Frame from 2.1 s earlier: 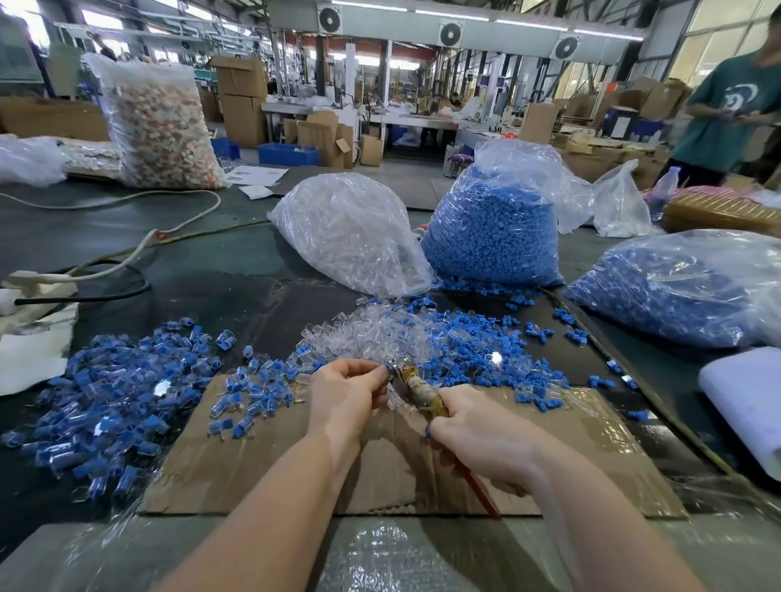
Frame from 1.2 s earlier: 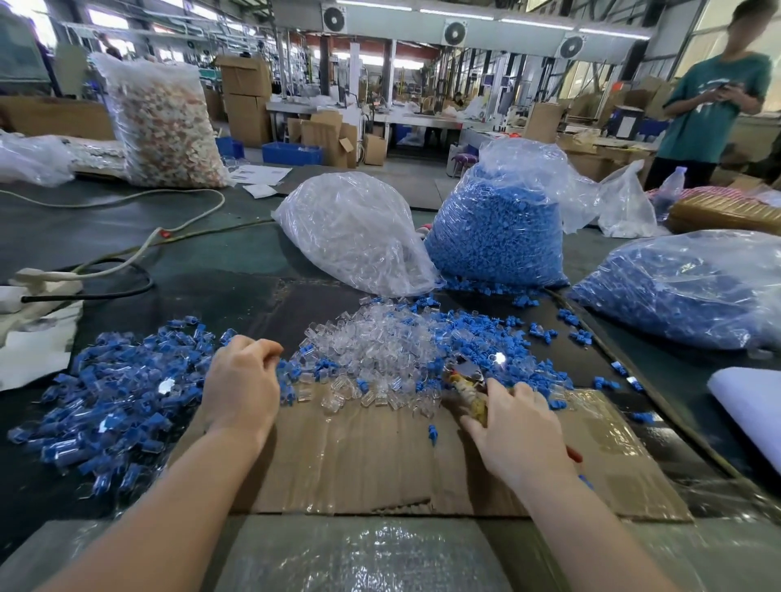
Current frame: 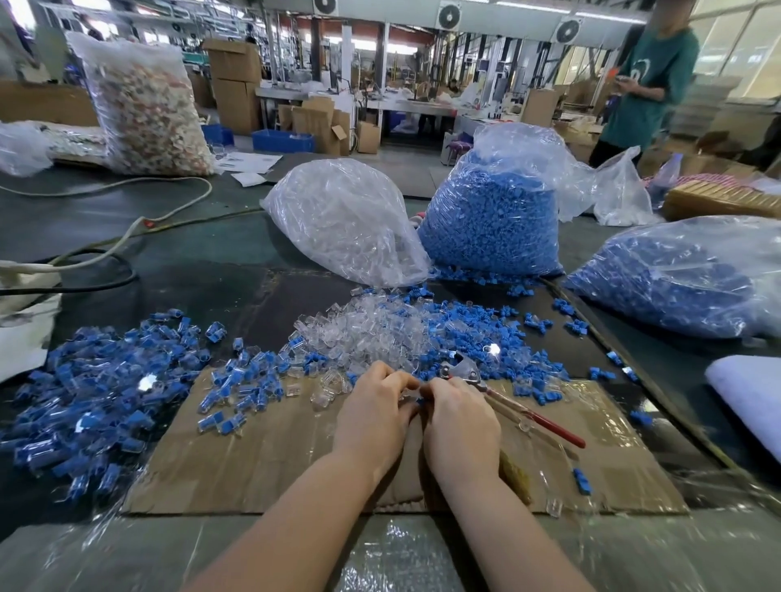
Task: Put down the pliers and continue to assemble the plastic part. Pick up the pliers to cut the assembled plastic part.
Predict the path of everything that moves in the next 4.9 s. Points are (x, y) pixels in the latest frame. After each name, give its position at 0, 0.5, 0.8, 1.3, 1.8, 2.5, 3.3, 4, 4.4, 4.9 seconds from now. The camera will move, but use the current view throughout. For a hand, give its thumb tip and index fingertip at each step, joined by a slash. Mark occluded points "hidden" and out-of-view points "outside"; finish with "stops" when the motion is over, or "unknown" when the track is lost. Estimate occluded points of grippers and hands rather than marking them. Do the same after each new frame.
small blue plastic piece: (421, 398) (414, 392) (419, 400) (410, 398) (412, 395) (406, 388) stops
small clear plastic shell: (409, 395) (404, 396) (395, 397) (395, 398) (386, 382) (390, 385) (390, 386) (395, 391) hidden hidden
left hand: (421, 387)/(421, 372) (406, 385)/(411, 378) (390, 380)/(400, 374) (394, 384)/(397, 387) (389, 383)/(397, 368) (390, 380)/(401, 373) (393, 385)/(406, 380) (394, 390)/(409, 380) (399, 390)/(413, 389) (396, 386)/(403, 382)
right hand: (434, 390)/(420, 385) (426, 403)/(414, 394) (430, 403)/(420, 392) (426, 393)/(422, 392) (427, 388)/(422, 387) (419, 393)/(418, 397) (411, 396)/(416, 407) (408, 404)/(406, 390) (408, 406)/(401, 388) (451, 403)/(491, 371)

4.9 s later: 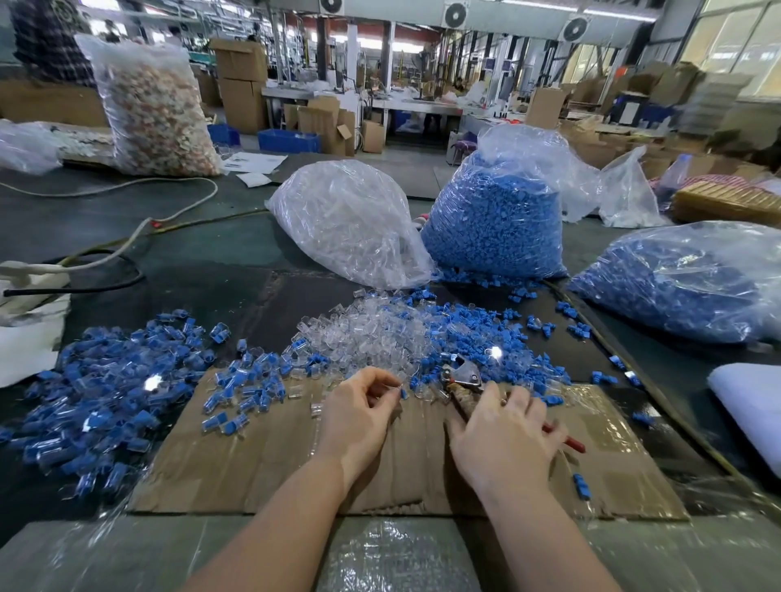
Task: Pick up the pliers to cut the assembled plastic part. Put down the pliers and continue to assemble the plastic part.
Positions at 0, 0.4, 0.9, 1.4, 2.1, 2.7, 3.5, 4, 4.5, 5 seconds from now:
red-handled pliers: (491, 411) (489, 410) (444, 405) (438, 412) (479, 403) (487, 405) (505, 407) stops
small blue plastic piece: (403, 393) (402, 390) (396, 359) (390, 361) hidden hidden hidden hidden hidden hidden
left hand: (397, 389)/(404, 385) (396, 387)/(403, 382) (389, 359)/(394, 353) (383, 359)/(387, 353) (278, 341)/(284, 331) (387, 369)/(391, 356) (402, 383)/(408, 360) (403, 384)/(409, 377) (409, 387)/(413, 374) (397, 385)/(405, 379)
right hand: (451, 405)/(491, 375) (476, 397)/(490, 394) (426, 412)/(435, 420) (436, 421)/(430, 423) (460, 400)/(476, 376) (457, 397)/(495, 365) (423, 379)/(413, 362) (432, 380)/(418, 381) (432, 397)/(423, 390) (422, 389)/(424, 396)

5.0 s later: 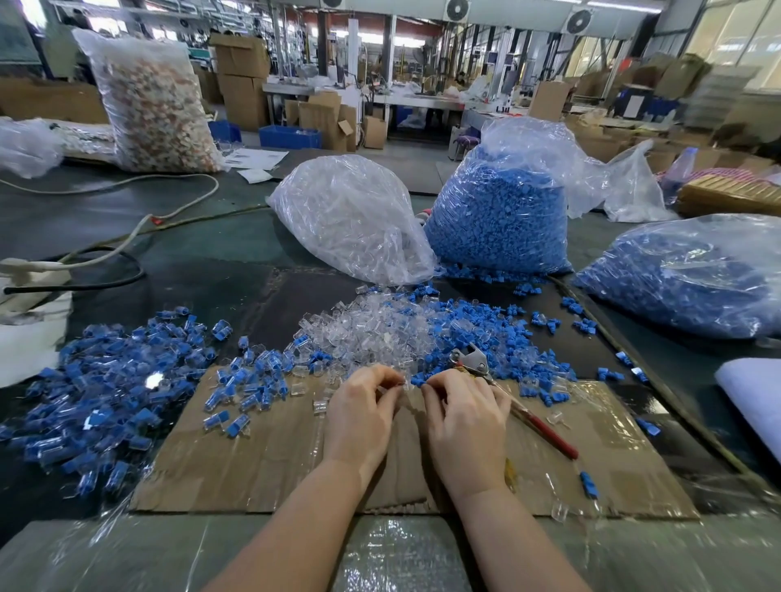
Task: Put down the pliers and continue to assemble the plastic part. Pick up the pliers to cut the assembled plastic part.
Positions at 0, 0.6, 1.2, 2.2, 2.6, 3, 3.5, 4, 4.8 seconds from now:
red-handled pliers: (511, 405) (511, 405) (511, 405) (511, 405) (492, 400) (498, 400) (436, 409) stops
small blue plastic piece: (419, 381) (416, 386) (413, 390) (411, 390) (406, 389) (402, 377) (384, 357) stops
left hand: (399, 383)/(407, 377) (397, 375)/(403, 377) (405, 388)/(415, 384) (404, 386)/(412, 382) (402, 386)/(407, 381) (396, 376)/(399, 370) (377, 357)/(381, 356) stops
right hand: (424, 387)/(426, 393) (422, 386)/(426, 397) (415, 398)/(423, 408) (405, 403)/(406, 388) (446, 387)/(478, 371) (481, 389)/(508, 395) (427, 401)/(439, 421) (443, 437)/(426, 424) (440, 436)/(431, 433)

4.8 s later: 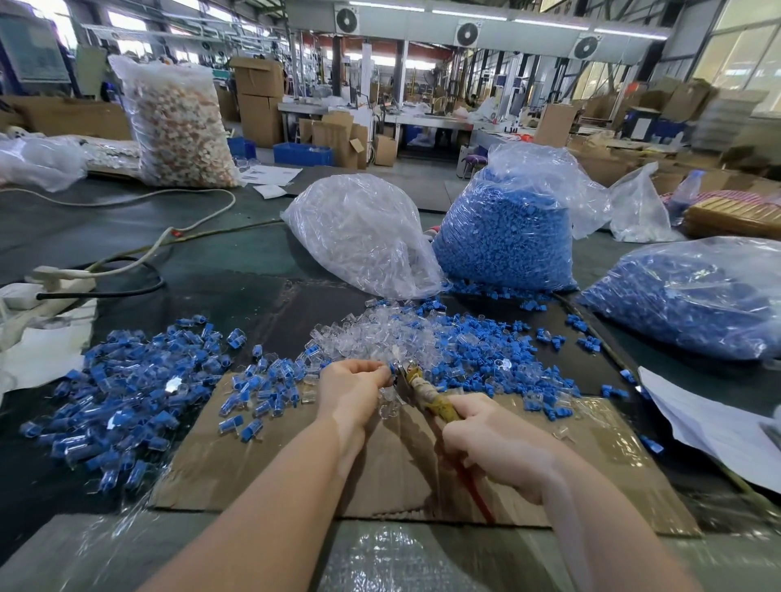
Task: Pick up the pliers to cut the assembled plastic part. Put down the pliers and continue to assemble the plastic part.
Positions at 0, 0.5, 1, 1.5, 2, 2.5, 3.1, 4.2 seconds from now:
red-handled pliers: (447, 421) (470, 407) (497, 423) (514, 419) stops
small blue plastic piece: hidden hidden hidden hidden (425, 391) hidden hidden (436, 410)
left hand: (389, 369)/(391, 368) (344, 348)/(349, 348) (321, 358)/(321, 339) (406, 400)/(408, 385) (411, 400)/(407, 392) (406, 405)/(411, 386) (408, 406)/(410, 384) (412, 407)/(418, 383)
right hand: (449, 444)/(440, 441) (453, 427)/(449, 393) (472, 416)/(510, 382) (455, 393)/(451, 371) (435, 388)/(425, 377) (437, 388)/(425, 383) (435, 392)/(415, 383) (445, 410)/(437, 400)

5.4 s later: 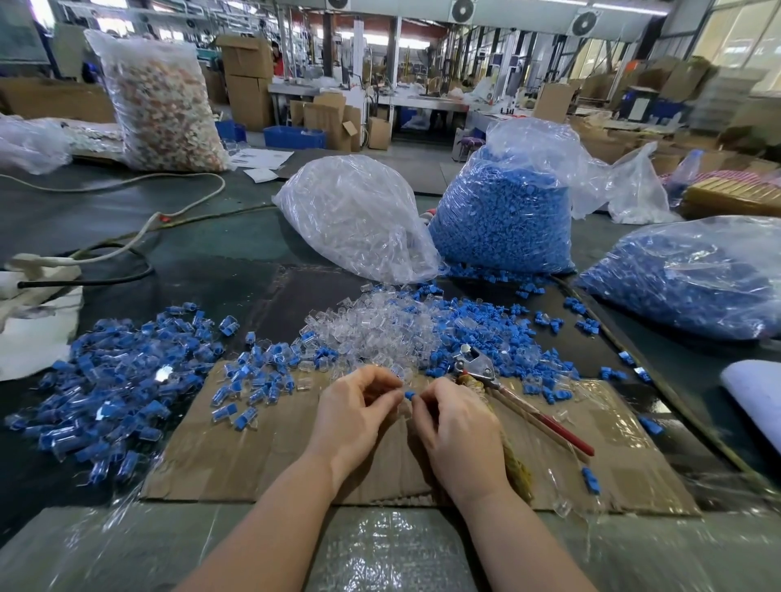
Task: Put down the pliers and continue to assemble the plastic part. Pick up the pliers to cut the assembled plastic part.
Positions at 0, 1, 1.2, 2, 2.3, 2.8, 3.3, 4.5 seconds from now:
red-handled pliers: (509, 406) (509, 406) (509, 406) (509, 406) (507, 409) (476, 388) (447, 410) (451, 406)
small blue plastic piece: (409, 394) (407, 398) (408, 397) (405, 398) (405, 391) (398, 362) (390, 356) (377, 353)
left hand: (401, 396)/(406, 388) (401, 395)/(409, 389) (401, 396)/(410, 390) (402, 397)/(404, 392) (399, 391)/(402, 387) (395, 364)/(393, 362) (385, 360)/(385, 356) (369, 352)/(371, 349)
right hand: (415, 404)/(427, 412) (400, 404)/(405, 391) (398, 405)/(404, 390) (431, 388)/(444, 355) (468, 404)/(517, 381) (455, 365)/(467, 401) (436, 433)/(430, 423) (432, 424)/(422, 400)

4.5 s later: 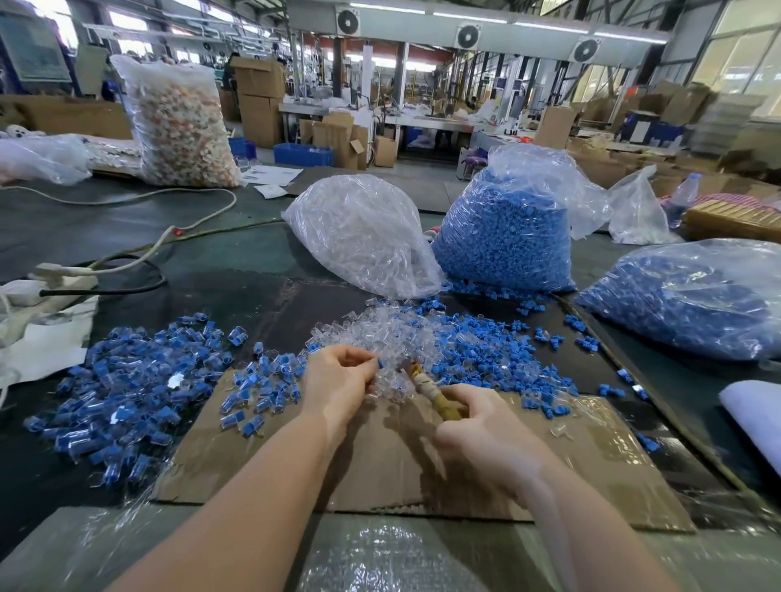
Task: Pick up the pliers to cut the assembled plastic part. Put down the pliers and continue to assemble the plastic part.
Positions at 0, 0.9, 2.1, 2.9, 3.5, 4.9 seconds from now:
red-handled pliers: (449, 413) (503, 417) (518, 424) stops
left hand: (372, 363)/(374, 360) (428, 390)/(446, 362) (413, 392)/(420, 381) (410, 394)/(418, 391) (417, 404)/(426, 402) (414, 400)/(424, 395)
right hand: (431, 433)/(422, 409) (477, 402)/(482, 369) (421, 376)/(426, 373) (427, 405)/(435, 414) (425, 411)/(434, 421) (417, 404)/(415, 395)

